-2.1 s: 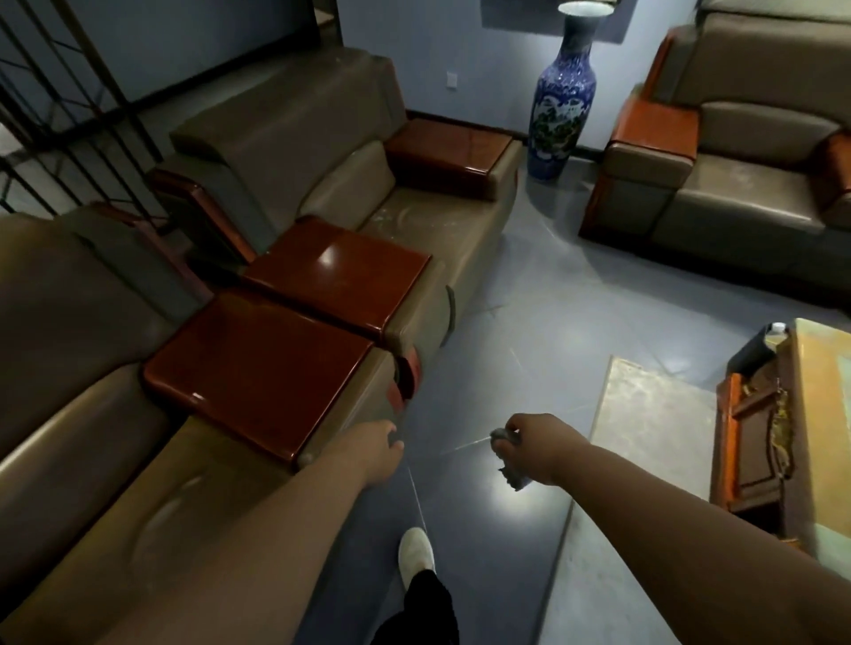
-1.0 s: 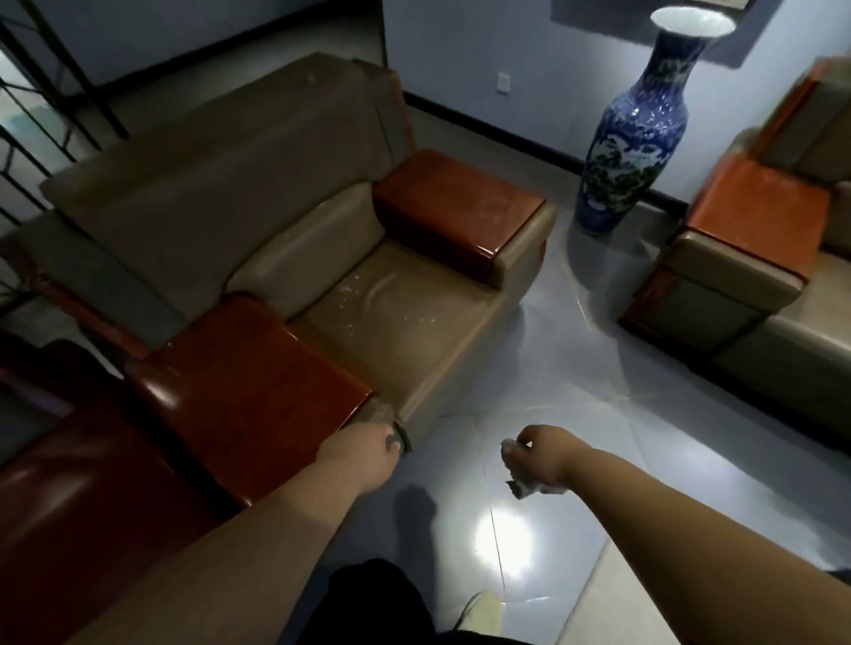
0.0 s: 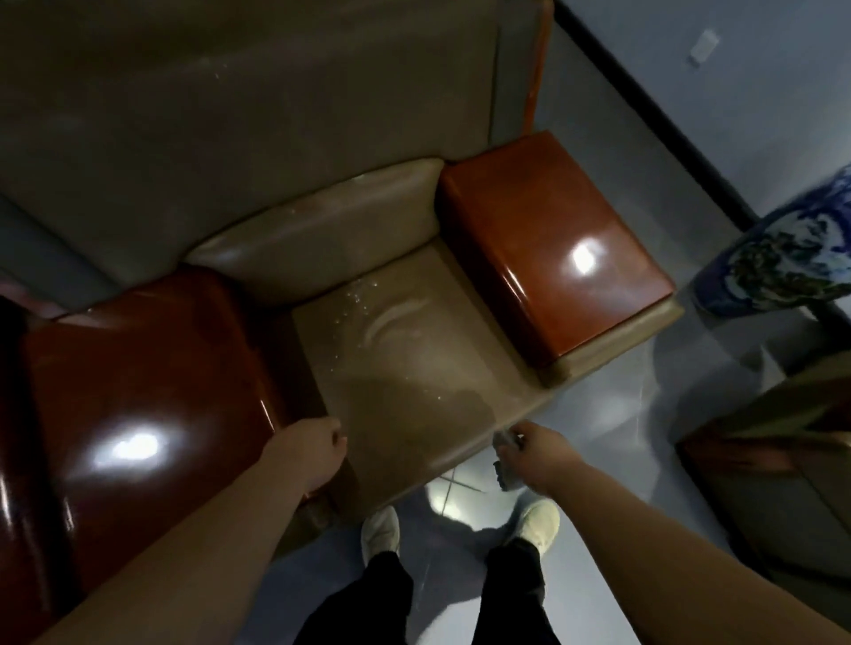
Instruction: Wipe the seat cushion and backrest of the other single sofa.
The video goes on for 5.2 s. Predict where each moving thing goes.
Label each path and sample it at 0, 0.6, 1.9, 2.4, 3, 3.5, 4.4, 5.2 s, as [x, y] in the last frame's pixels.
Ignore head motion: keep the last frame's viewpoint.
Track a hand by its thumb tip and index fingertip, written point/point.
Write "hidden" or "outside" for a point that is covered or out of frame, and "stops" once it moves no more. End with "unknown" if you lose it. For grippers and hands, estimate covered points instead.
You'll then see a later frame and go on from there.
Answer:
gray cleaning cloth: [507, 460] [505, 381] [452, 414] [438, 425] [414, 402] [395, 356] [443, 383] [416, 364]
left hand: [344, 437]/[342, 437] [390, 422]/[354, 403] [383, 425]/[358, 406] [382, 427]/[359, 407] [370, 470]/[347, 449] [370, 470]/[342, 446] [381, 436]/[357, 417] [400, 382]/[379, 360]
right hand: [500, 439]/[506, 440] [496, 395]/[508, 368] [459, 427]/[451, 396] [438, 439]/[430, 405] [408, 415]/[403, 378] [389, 365]/[387, 337] [440, 396]/[436, 357] [411, 381]/[402, 348]

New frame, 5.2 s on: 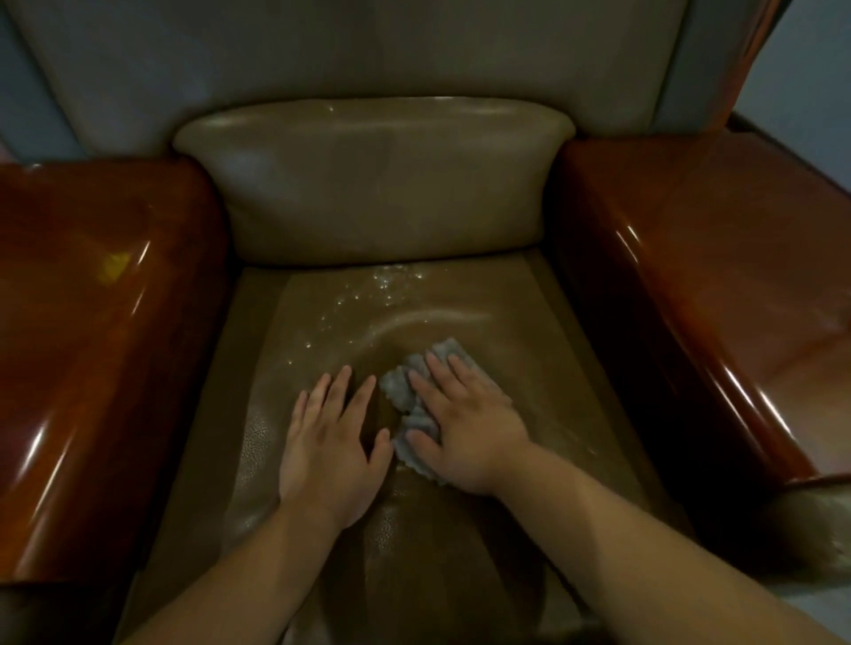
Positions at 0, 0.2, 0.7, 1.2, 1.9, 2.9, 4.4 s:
gray cleaning cloth: [428, 396] [532, 338] [520, 322] [531, 333] [441, 320] [396, 300] [327, 306]
left hand: [387, 421]/[369, 369] [385, 419]/[368, 368] [384, 421]/[368, 368] [412, 365]/[394, 326] [428, 374]/[417, 331] [427, 369]/[414, 329] [283, 335]/[250, 309]
right hand: [405, 422]/[415, 361] [511, 342]/[540, 312] [509, 323]/[531, 300] [517, 334]/[548, 308] [429, 326]/[437, 289] [394, 298]/[396, 281] [318, 304]/[326, 279]

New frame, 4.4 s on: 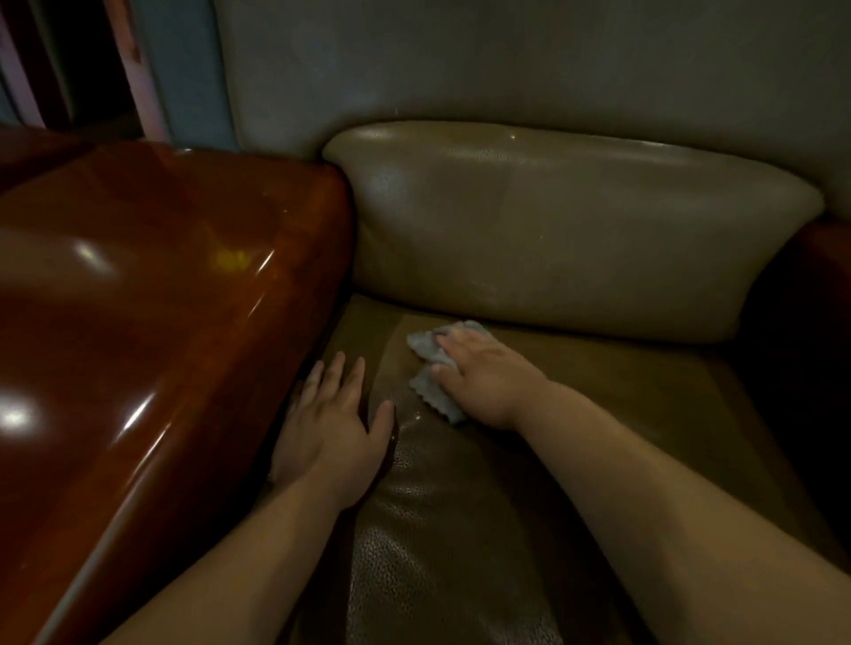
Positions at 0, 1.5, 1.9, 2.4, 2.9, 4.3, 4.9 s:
gray cleaning cloth: [443, 364] [385, 341] [376, 361] [373, 349] [474, 358] [345, 342] [318, 479]
left hand: [387, 390]/[355, 346] [386, 397]/[355, 349] [380, 399]/[347, 353] [385, 399]/[342, 349] [387, 395]/[343, 349] [304, 544]/[274, 456] [310, 537]/[260, 469]
right hand: [437, 361]/[446, 330] [378, 338]/[381, 310] [376, 383]/[356, 335] [371, 367]/[354, 325] [467, 358]/[461, 325] [315, 377]/[334, 350] [306, 544]/[307, 466]

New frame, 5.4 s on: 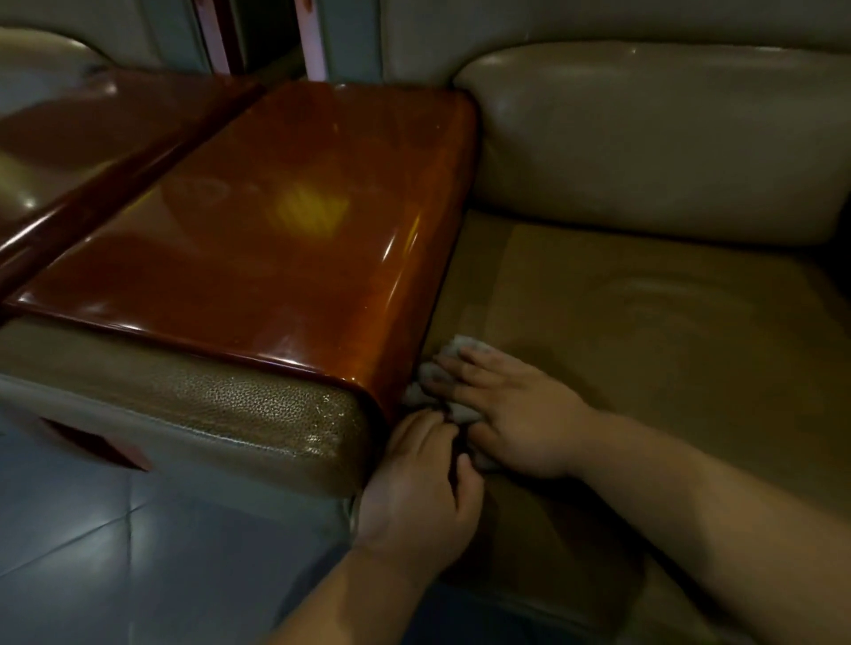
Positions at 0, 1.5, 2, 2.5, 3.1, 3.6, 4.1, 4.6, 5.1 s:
gray cleaning cloth: [452, 388] [582, 514] [603, 536] [764, 538] hidden outside outside outside outside
left hand: [464, 456]/[456, 432] [508, 449]/[489, 381] [510, 455]/[499, 385] [534, 473]/[512, 401] outside/[588, 88] outside outside outside outside
right hand: [458, 426]/[428, 389] [572, 564]/[562, 481] [563, 574]/[571, 489] [742, 554]/[729, 503] unknown

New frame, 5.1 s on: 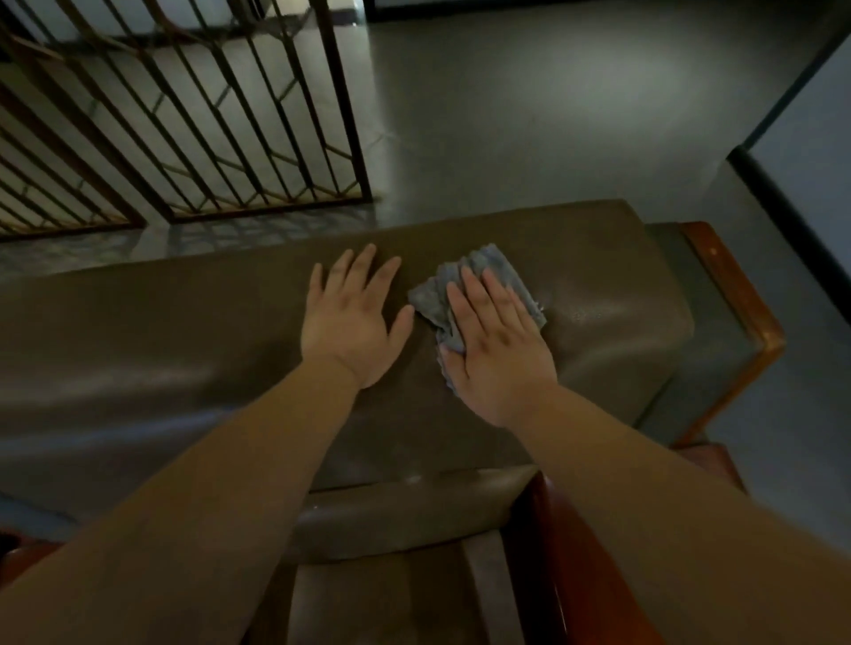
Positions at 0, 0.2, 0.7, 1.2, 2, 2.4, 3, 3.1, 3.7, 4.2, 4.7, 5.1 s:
gray cleaning cloth: [472, 306] [472, 308] [521, 267] [578, 242] [496, 273] [483, 292] [598, 291] [618, 292] [457, 298] [442, 301] [275, 346] [414, 322]
left hand: [411, 303]/[393, 258] [406, 305]/[389, 259] [405, 303]/[388, 259] [402, 303]/[388, 260] [400, 303]/[387, 260] [401, 304]/[387, 261] [402, 305]/[388, 262] [400, 304]/[387, 262] [400, 305]/[388, 260] [271, 314]/[268, 280] [154, 353]/[139, 308] [156, 356]/[141, 308]
right hand: [446, 340]/[459, 282] [445, 346]/[458, 289] [495, 259]/[514, 233] [564, 219]/[574, 199] [471, 262]/[475, 233] [458, 294]/[462, 251] [573, 285]/[598, 245] [594, 271]/[629, 247] [425, 294]/[439, 253] [411, 300]/[426, 261] [235, 353]/[258, 308] [368, 309]/[419, 286]

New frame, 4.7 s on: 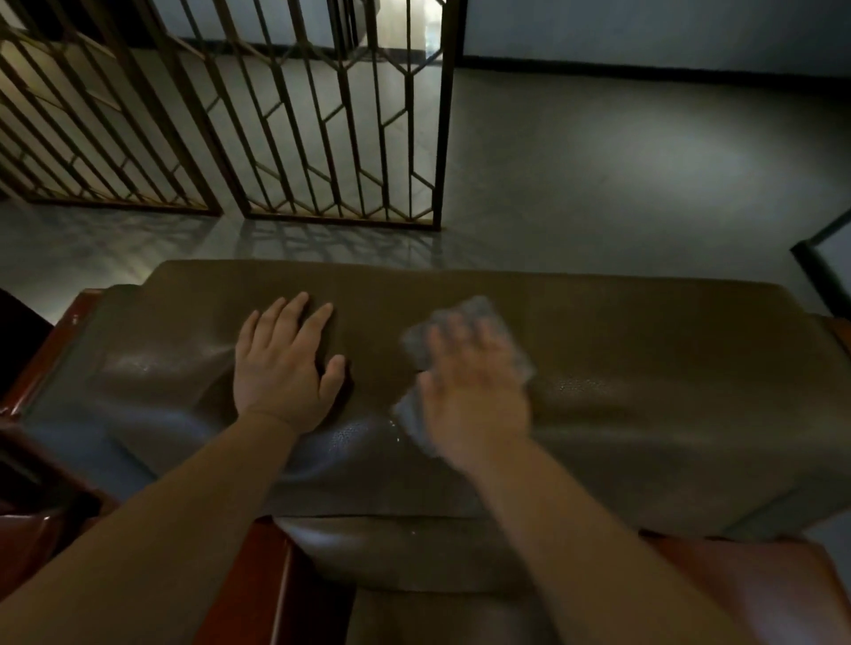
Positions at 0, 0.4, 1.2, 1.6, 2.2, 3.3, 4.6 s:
gray cleaning cloth: [457, 370] [591, 370] [412, 330] [364, 314] [361, 309] [240, 292] [193, 357]
left hand: [337, 354]/[320, 308] [335, 357]/[321, 308] [334, 358]/[320, 309] [336, 361]/[319, 312] [334, 356]/[313, 308] [144, 332]/[128, 293] [153, 332]/[154, 296]
right hand: [428, 370]/[438, 328] [553, 351]/[589, 335] [392, 324]/[401, 286] [334, 306]/[344, 271] [329, 323]/[345, 285] [216, 267]/[229, 250] [141, 402]/[160, 337]

